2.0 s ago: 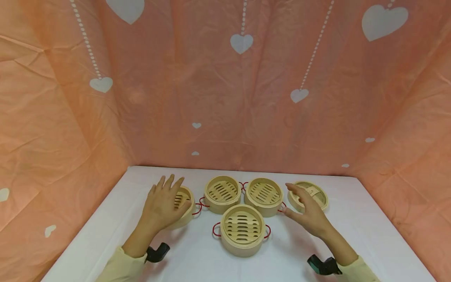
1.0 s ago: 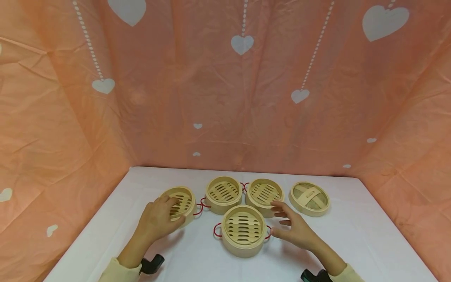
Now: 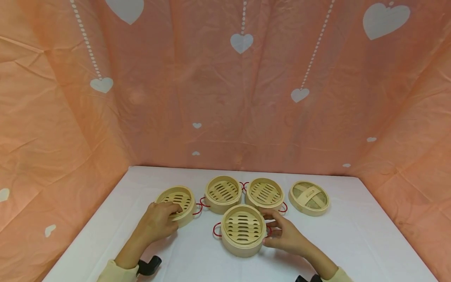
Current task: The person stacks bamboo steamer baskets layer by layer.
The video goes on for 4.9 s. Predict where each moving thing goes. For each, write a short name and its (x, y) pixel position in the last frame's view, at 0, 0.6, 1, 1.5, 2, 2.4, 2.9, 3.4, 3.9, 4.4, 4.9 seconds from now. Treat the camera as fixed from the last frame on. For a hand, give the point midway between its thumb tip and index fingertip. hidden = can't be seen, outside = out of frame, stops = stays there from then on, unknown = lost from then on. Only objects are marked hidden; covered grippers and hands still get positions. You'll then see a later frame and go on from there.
bamboo steamer basket with red handles: (176, 205) (176, 205) (176, 206) (176, 201) (178, 201) (186, 201) (197, 200) (210, 203) (219, 205) (227, 207) (234, 210)
left hand: (175, 219) (176, 218) (176, 217) (176, 213) (179, 213) (186, 214) (198, 217) (210, 221) (220, 223) (229, 225) (236, 229)

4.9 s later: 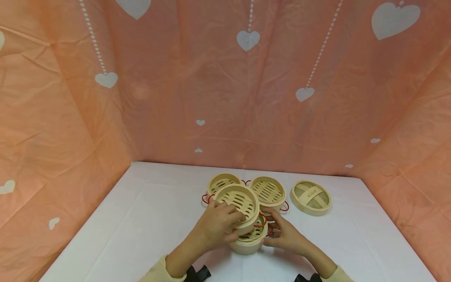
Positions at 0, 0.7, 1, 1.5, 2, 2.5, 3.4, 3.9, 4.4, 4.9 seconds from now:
bamboo steamer basket with red handles: (236, 208) (241, 212) (241, 213) (243, 214) stops
left hand: (238, 226) (243, 231) (245, 231) (247, 233) (249, 234) (249, 234) (248, 228) (232, 208) (222, 195) (219, 191)

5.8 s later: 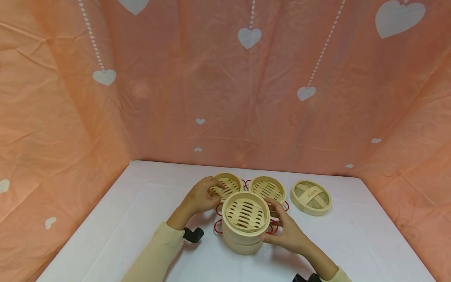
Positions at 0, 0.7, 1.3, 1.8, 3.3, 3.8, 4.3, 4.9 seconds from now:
bamboo steamer basket with red handles: (226, 188) (226, 188) (226, 188) (226, 188) (218, 185) (216, 182) (216, 178) (217, 177)
left hand: (219, 193) (216, 200) (218, 203) (219, 202) (213, 197) (212, 194) (211, 190) (210, 189)

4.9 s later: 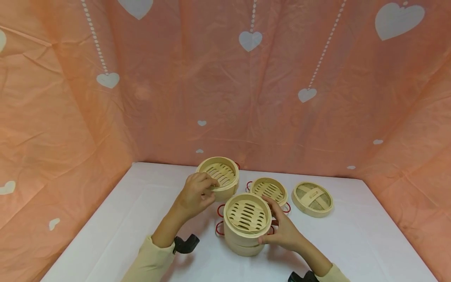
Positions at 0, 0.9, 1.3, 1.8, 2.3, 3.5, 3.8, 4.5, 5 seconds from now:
bamboo steamer basket with red handles: (218, 178) (230, 184) (235, 186) (240, 191) (244, 196) (246, 205) (247, 206) stops
left hand: (212, 191) (221, 199) (226, 201) (231, 207) (234, 213) (235, 222) (235, 223) (237, 225) (239, 225)

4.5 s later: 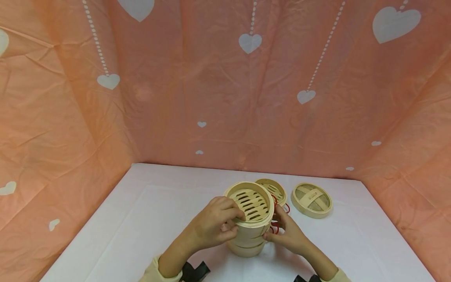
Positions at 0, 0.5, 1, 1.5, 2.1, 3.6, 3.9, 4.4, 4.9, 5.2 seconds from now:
left hand: (237, 225) (238, 225) (238, 224) (231, 207) (234, 209) stops
right hand: (261, 220) (261, 218) (263, 217) (274, 218) (277, 206) (270, 209) (269, 209) (267, 208) (268, 204) (272, 199)

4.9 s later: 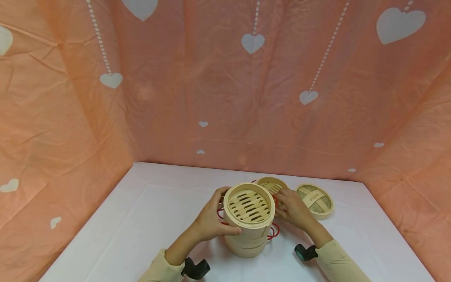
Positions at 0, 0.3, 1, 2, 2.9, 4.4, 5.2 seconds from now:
bamboo steamer basket with red handles: (273, 189) (273, 187) (277, 178) (278, 167) (267, 172) (253, 194) (251, 197)
right hand: (269, 204) (273, 199) (277, 188) (283, 177) (276, 186) (267, 210) (264, 212)

